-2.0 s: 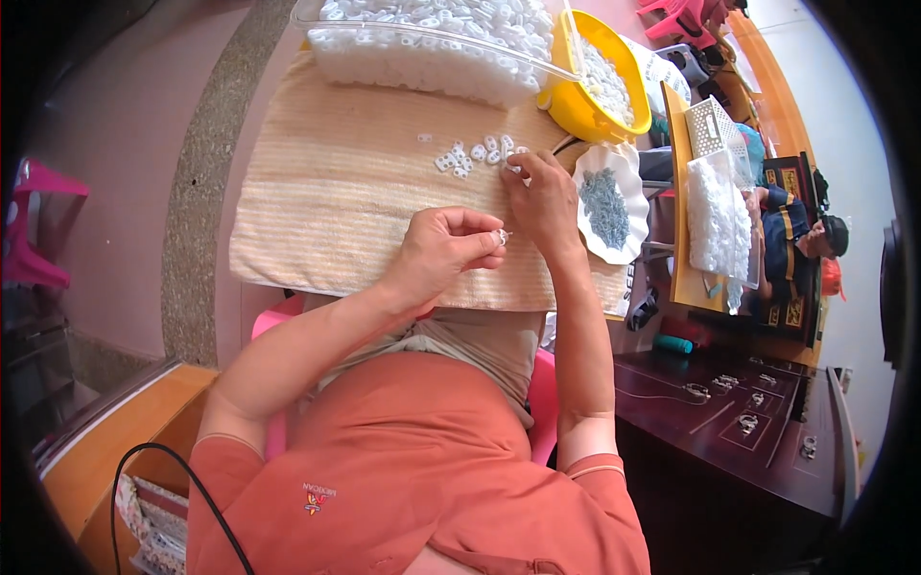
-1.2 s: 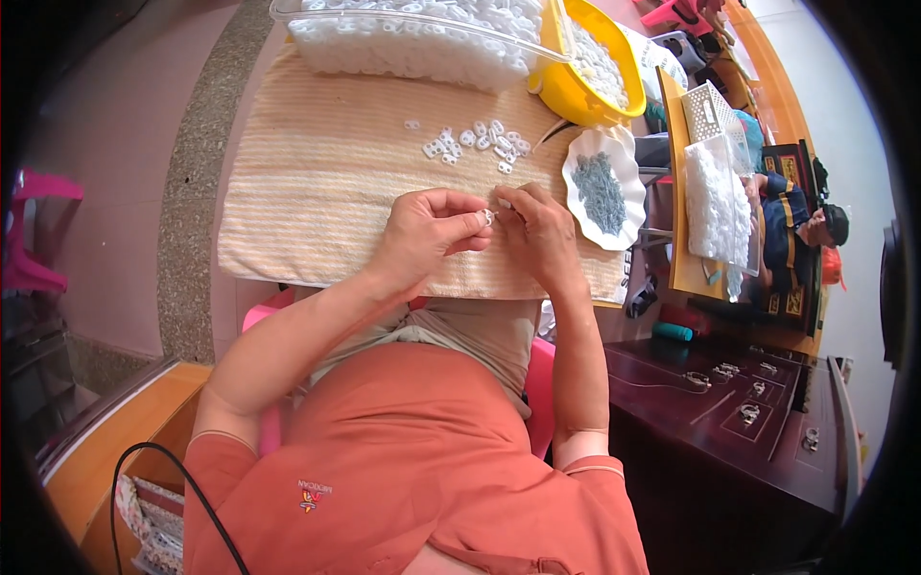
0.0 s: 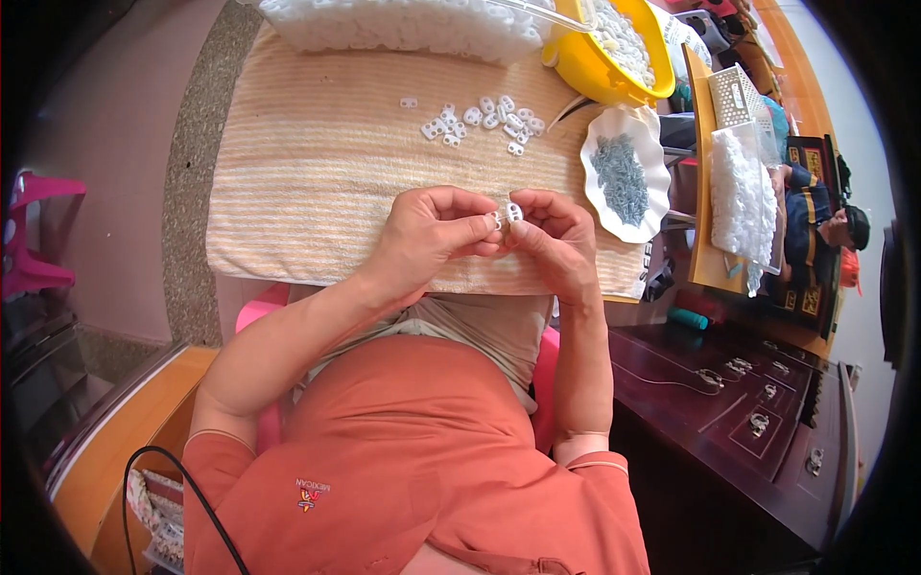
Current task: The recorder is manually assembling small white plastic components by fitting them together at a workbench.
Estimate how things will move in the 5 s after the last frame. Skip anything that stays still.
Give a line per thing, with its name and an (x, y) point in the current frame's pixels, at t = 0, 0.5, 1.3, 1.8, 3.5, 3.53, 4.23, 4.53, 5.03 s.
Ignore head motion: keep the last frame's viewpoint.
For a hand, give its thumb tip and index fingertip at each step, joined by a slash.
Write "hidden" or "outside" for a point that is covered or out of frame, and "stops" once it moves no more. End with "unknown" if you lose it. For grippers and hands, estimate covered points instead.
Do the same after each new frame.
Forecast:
white oval two-hole plastic shell: (514, 213) (512, 215) (511, 216) (506, 220) (509, 227) (508, 227) (516, 224) (505, 230) (503, 233)
right hand: (518, 225)/(512, 199) (518, 228)/(511, 199) (513, 228)/(507, 201) (511, 234)/(505, 204) (512, 243)/(506, 212) (512, 243)/(506, 212) (517, 241)/(513, 209) (507, 245)/(501, 219) (500, 246)/(495, 217)

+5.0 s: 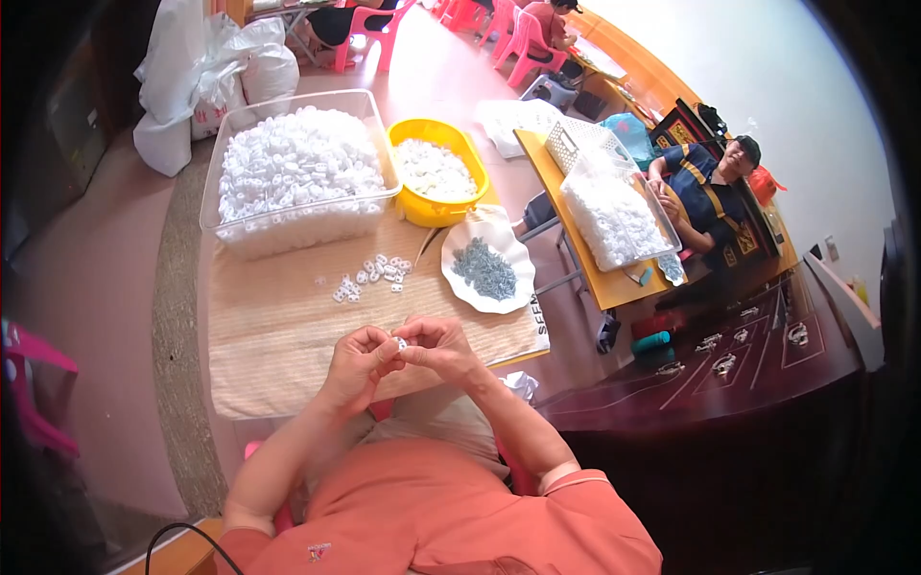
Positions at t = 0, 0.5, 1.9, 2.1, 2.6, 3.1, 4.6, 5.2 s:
left hand: (392, 342)/(390, 344) (394, 340)/(392, 339) (397, 337)/(404, 331) (397, 339)/(406, 332) (398, 339)/(405, 333) (397, 340)/(404, 332) (386, 338)/(392, 329) (391, 337)/(398, 329)
right hand: (403, 352)/(394, 336) (407, 349)/(398, 328) (437, 350)/(436, 326) (437, 355)/(434, 332) (436, 359)/(432, 340) (447, 357)/(451, 346) (439, 365)/(442, 358) (422, 381)/(418, 357)

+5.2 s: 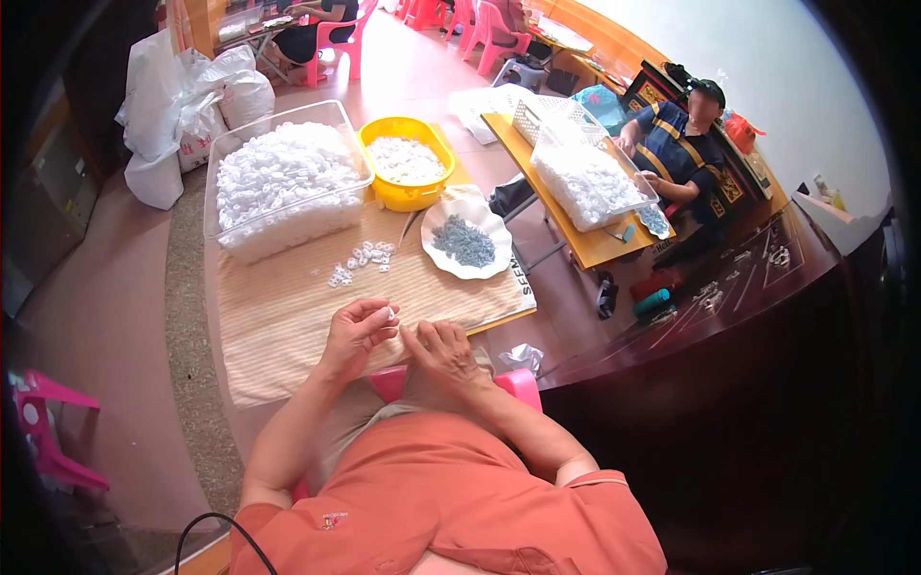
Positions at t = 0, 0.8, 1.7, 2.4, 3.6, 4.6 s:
right hand: (418, 351)/(410, 328) (414, 339)/(407, 320) (408, 333)/(404, 316) (408, 333)/(405, 317) (406, 341)/(403, 326) (405, 342)/(405, 329)

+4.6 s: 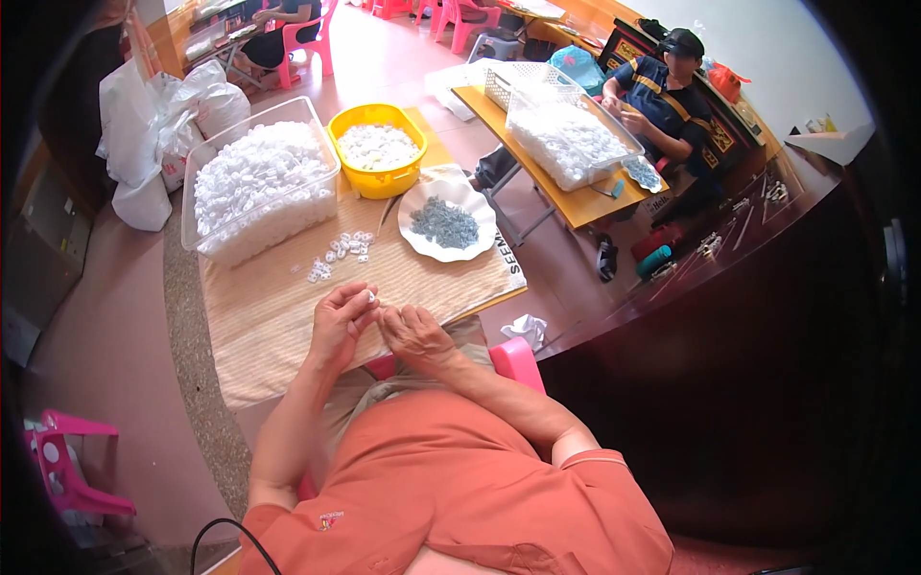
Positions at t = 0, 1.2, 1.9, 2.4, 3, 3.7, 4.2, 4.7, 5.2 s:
white oval two-hole plastic shell: (373, 298) (375, 291) (376, 288) (373, 291) (396, 293) (399, 305) (409, 279) hidden hidden
left hand: (362, 294)/(364, 285) (366, 286)/(367, 278) (367, 285)/(369, 277) (366, 285)/(367, 278) (385, 293)/(384, 287) (393, 306)/(392, 305) (384, 290)/(389, 293) (373, 281)/(376, 285) (353, 269)/(357, 272)
right hand: (393, 327)/(392, 313) (398, 330)/(390, 311) (398, 331)/(392, 313) (398, 350)/(395, 325) (397, 317)/(398, 281) (400, 319)/(396, 303) (409, 285)/(409, 275) (397, 158)/(403, 140) (375, 260)/(375, 254)

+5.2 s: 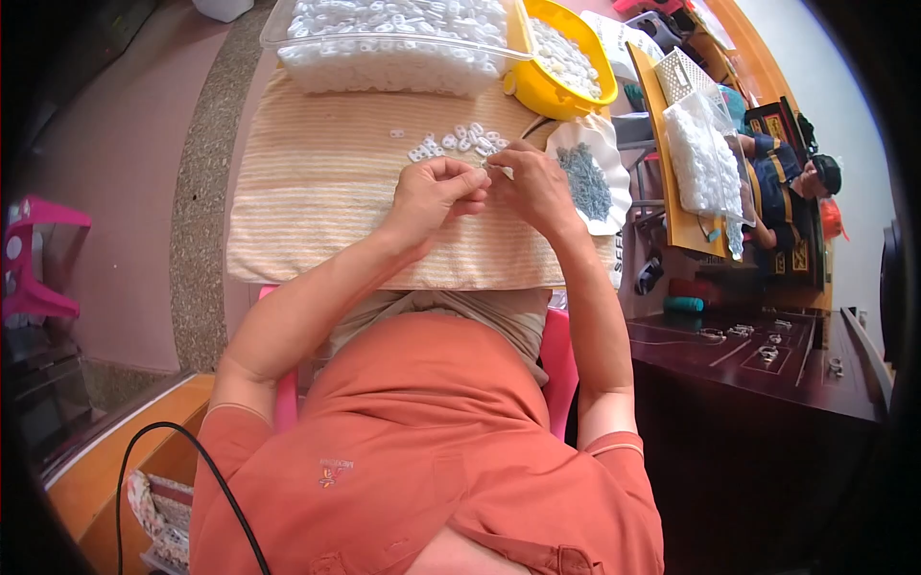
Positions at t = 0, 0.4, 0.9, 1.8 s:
small white two-hole plastic insert: (486, 164) (484, 164) (493, 193) (494, 195)
left hand: (480, 173)/(480, 178) (472, 166)/(472, 168) (487, 188)/(486, 189) (487, 201)/(492, 196)
right hand: (497, 171)/(497, 163) (493, 169)/(492, 165) (494, 201)/(491, 192) (581, 207)/(582, 196)

